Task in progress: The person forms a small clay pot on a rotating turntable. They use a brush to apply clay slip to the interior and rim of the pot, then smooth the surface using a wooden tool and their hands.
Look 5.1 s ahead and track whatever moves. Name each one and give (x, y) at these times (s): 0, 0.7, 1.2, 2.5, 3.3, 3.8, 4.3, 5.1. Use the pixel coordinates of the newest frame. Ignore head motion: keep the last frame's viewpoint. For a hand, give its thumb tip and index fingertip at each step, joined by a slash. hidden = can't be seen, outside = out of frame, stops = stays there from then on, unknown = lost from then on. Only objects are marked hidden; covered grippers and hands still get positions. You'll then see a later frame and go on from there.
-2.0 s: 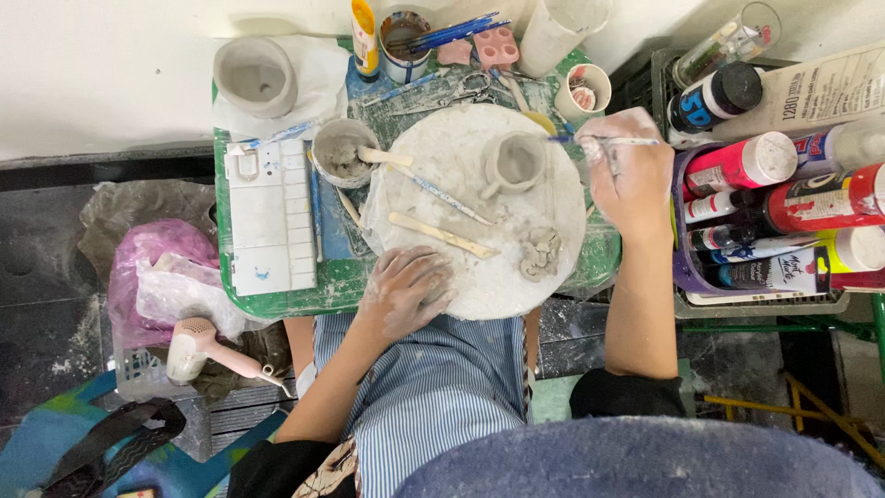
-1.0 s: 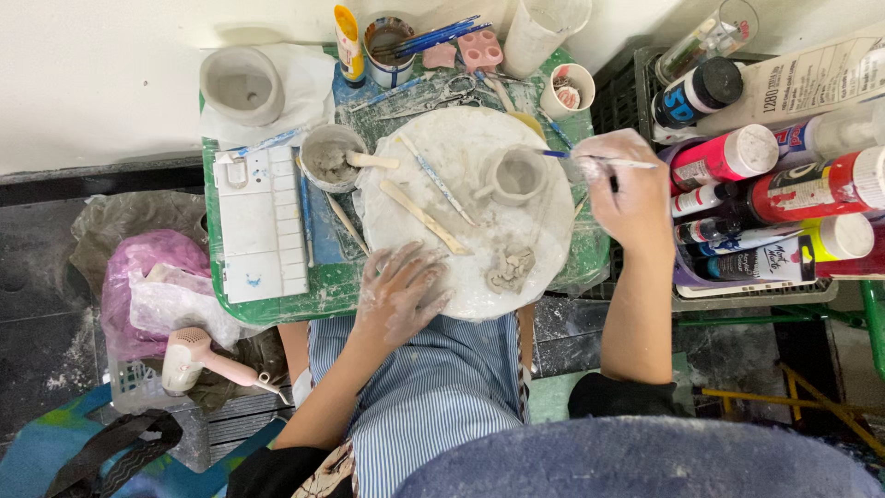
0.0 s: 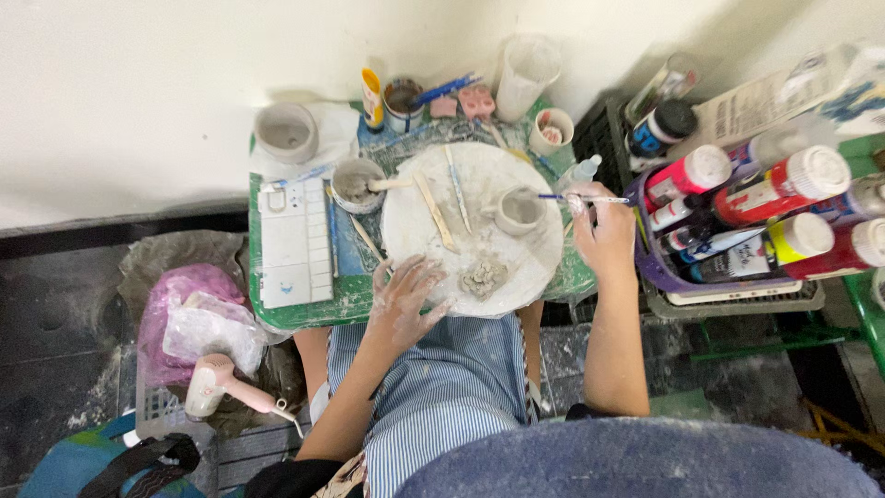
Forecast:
blue and white paintbrush: (575, 198) (589, 195) (598, 211) (579, 241) (585, 227) (554, 229) (575, 222) (565, 41)
left hand: (448, 307)/(443, 275) (431, 299)/(424, 272) (428, 304)/(419, 279) (427, 305)/(421, 278) (412, 283)/(400, 247) (399, 264)/(382, 221) (396, 262)/(381, 223) (403, 275)/(384, 229)
right hand: (573, 201)/(572, 194) (590, 191)/(588, 189) (595, 207)/(596, 204) (576, 242)/(567, 234) (580, 220)/(567, 225) (553, 231)/(537, 229) (579, 216)/(568, 215) (561, 38)/(575, 34)

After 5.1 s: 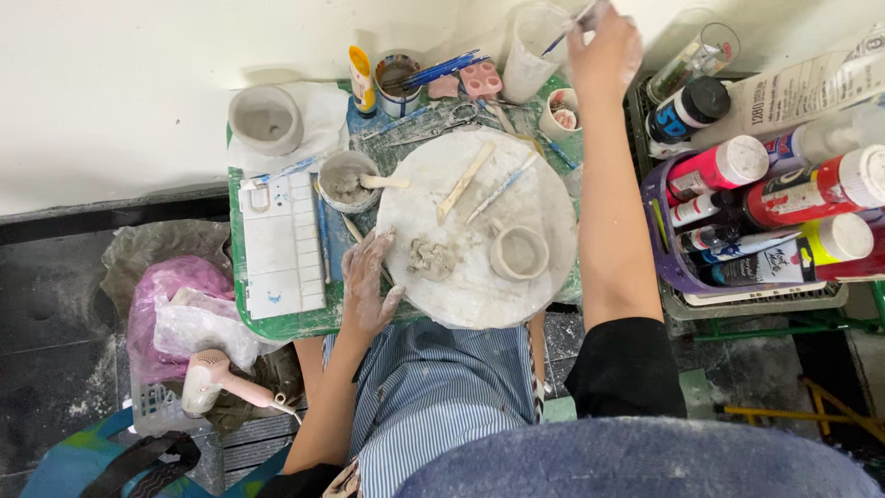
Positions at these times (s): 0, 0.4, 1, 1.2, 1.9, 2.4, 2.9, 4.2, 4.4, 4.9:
blue and white paintbrush: (570, 30) (639, 26) (652, 217) (594, 256) (590, 258) (623, 258) (588, 269) (600, 262) (572, 254) (601, 251)
left hand: (407, 284)/(386, 237) (405, 284)/(385, 237) (404, 281)/(381, 236) (403, 283)/(382, 237) (403, 287)/(381, 239) (404, 287)/(382, 239) (405, 288)/(383, 240) (405, 289)/(382, 242) (406, 289)/(382, 242) (428, 348)/(425, 304)
right hand: (566, 27)/(581, 22) (659, 15)/(674, 13) (683, 204)/(669, 214) (607, 253)/(613, 247) (594, 254)/(588, 252) (629, 250)/(631, 245) (591, 260)/(598, 259) (603, 255)/(594, 252) (575, 250)/(575, 251) (605, 246)/(593, 246)

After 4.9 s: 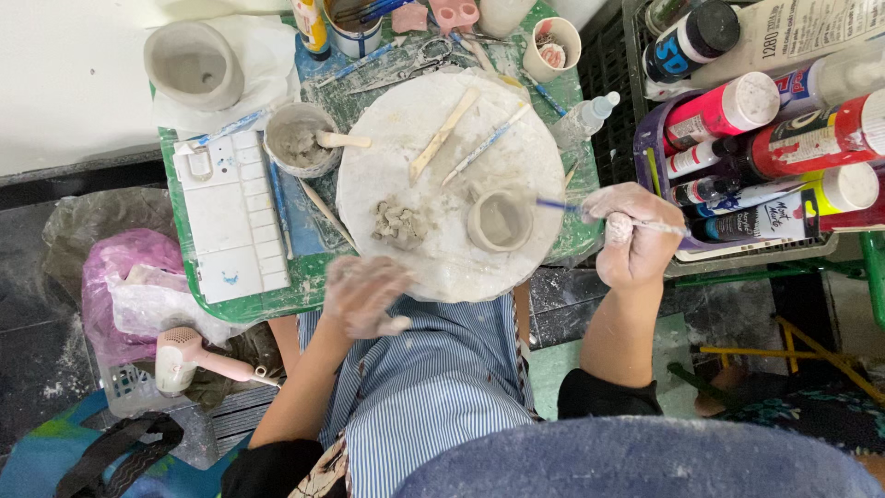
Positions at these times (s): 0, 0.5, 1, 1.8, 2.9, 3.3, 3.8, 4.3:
blue and white paintbrush: (597, 214) (550, 238) (494, 223) (547, 198) (488, 280) (486, 301) (521, 293) (557, 273)
left hand: (414, 321)/(408, 274) (400, 286)/(381, 248) (434, 291)/(409, 236) (455, 281)/(432, 212) (453, 295)/(419, 227) (445, 295)/(413, 227) (442, 293)/(414, 227) (443, 295)/(409, 217)
right hand: (602, 210)/(588, 209) (557, 228)/(551, 229) (491, 223)/(500, 219) (552, 190)/(552, 187) (485, 292)/(485, 275) (488, 294)/(483, 288) (519, 286)/(507, 283) (560, 275)/(545, 275)

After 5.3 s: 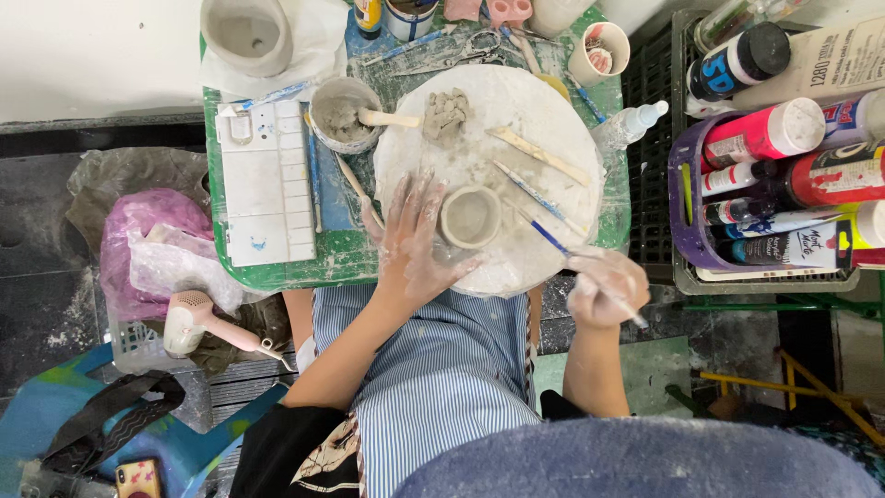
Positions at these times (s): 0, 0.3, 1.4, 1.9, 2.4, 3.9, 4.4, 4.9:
blue and white paintbrush: (578, 264) (567, 293) (604, 327) (584, 344) (619, 252) (604, 229) stops
small clay pot with handle: (470, 217) (470, 217) (470, 217) (470, 217) (470, 217) (503, 221) (520, 211) (513, 216)
left hand: (478, 262)/(439, 189) (475, 262)/(438, 190) (474, 274)/(451, 205) (478, 274)/(446, 203) (463, 273)/(440, 202) (506, 265)/(472, 184) (535, 255)/(497, 184) (510, 274)/(473, 179)
right hand: (585, 272)/(577, 256) (574, 296)/(567, 283) (603, 322)/(588, 319) (591, 324)/(578, 317) (637, 257)/(622, 240) (643, 240)/(619, 232) stops

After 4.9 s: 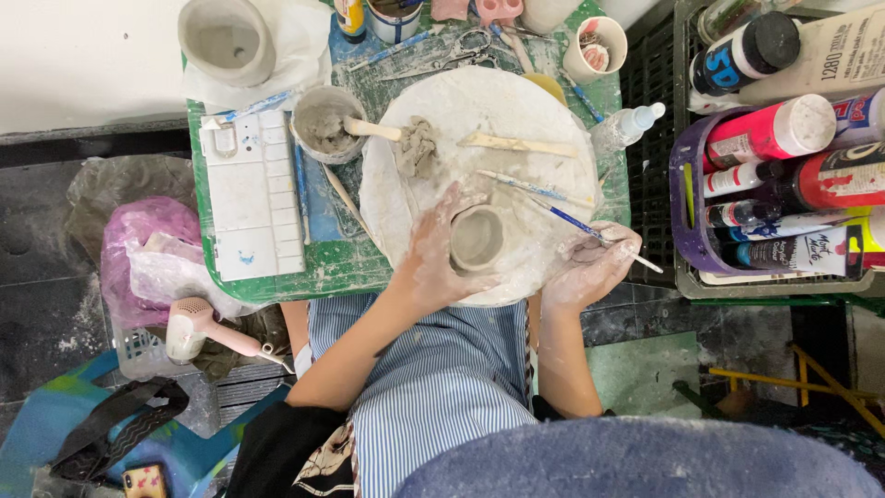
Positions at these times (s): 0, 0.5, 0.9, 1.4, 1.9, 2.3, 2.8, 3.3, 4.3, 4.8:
blue and white paintbrush: (590, 231) (553, 218) (559, 226) (565, 193) (607, 155) (620, 177) (627, 205) (601, 222) (542, 265) (503, 266)
left hand: (498, 282)/(456, 187) (436, 235)/(441, 177) (444, 242)/(445, 188) (436, 247)/(437, 198) (418, 236)/(425, 174) (420, 234)/(432, 179) (477, 296)/(466, 194) (486, 287)/(468, 189) (475, 277)/(440, 206) (475, 276)/(432, 206)
right hand: (634, 245)/(606, 236) (567, 214)/(556, 213) (565, 220)/(550, 218) (582, 176)/(566, 184) (619, 141)/(600, 153) (643, 159)/(618, 172) (664, 189)/(635, 197) (642, 218)/(616, 221) (541, 267)/(544, 257) (484, 269)/(498, 255)

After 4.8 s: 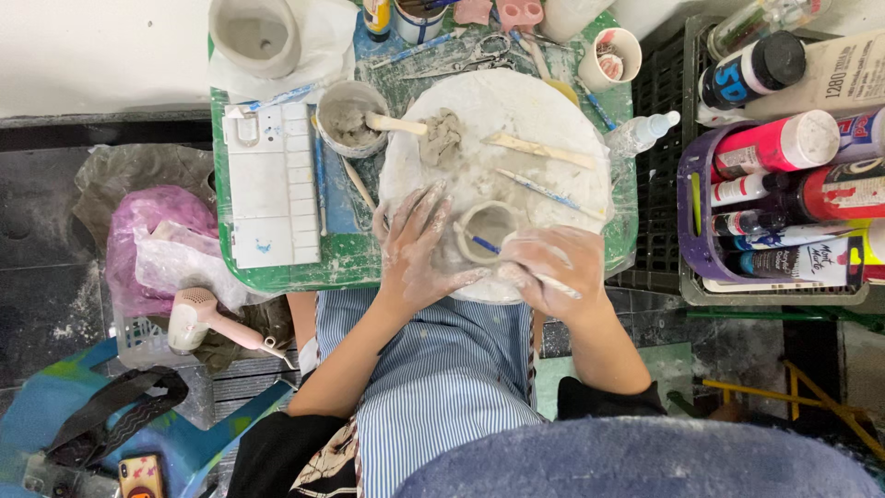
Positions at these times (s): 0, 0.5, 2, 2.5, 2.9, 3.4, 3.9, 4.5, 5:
blue and white paintbrush: (520, 264) (528, 272) (533, 237) (648, 259) (580, 292) (636, 290) outside outside (570, 288)
left hand: (487, 274)/(447, 203) (484, 270)/(449, 203) (488, 278)/(452, 208) (488, 306)/(488, 269) (456, 256)/(434, 197) (465, 257)/(423, 185) (463, 244)/(420, 177) stops
right hand: (501, 267)/(514, 253) (506, 269)/(513, 262) (508, 234)/(519, 226) (652, 257)/(655, 256) (581, 298)/(588, 292) (642, 290)/(651, 285) outside outside (559, 285)/(566, 279)

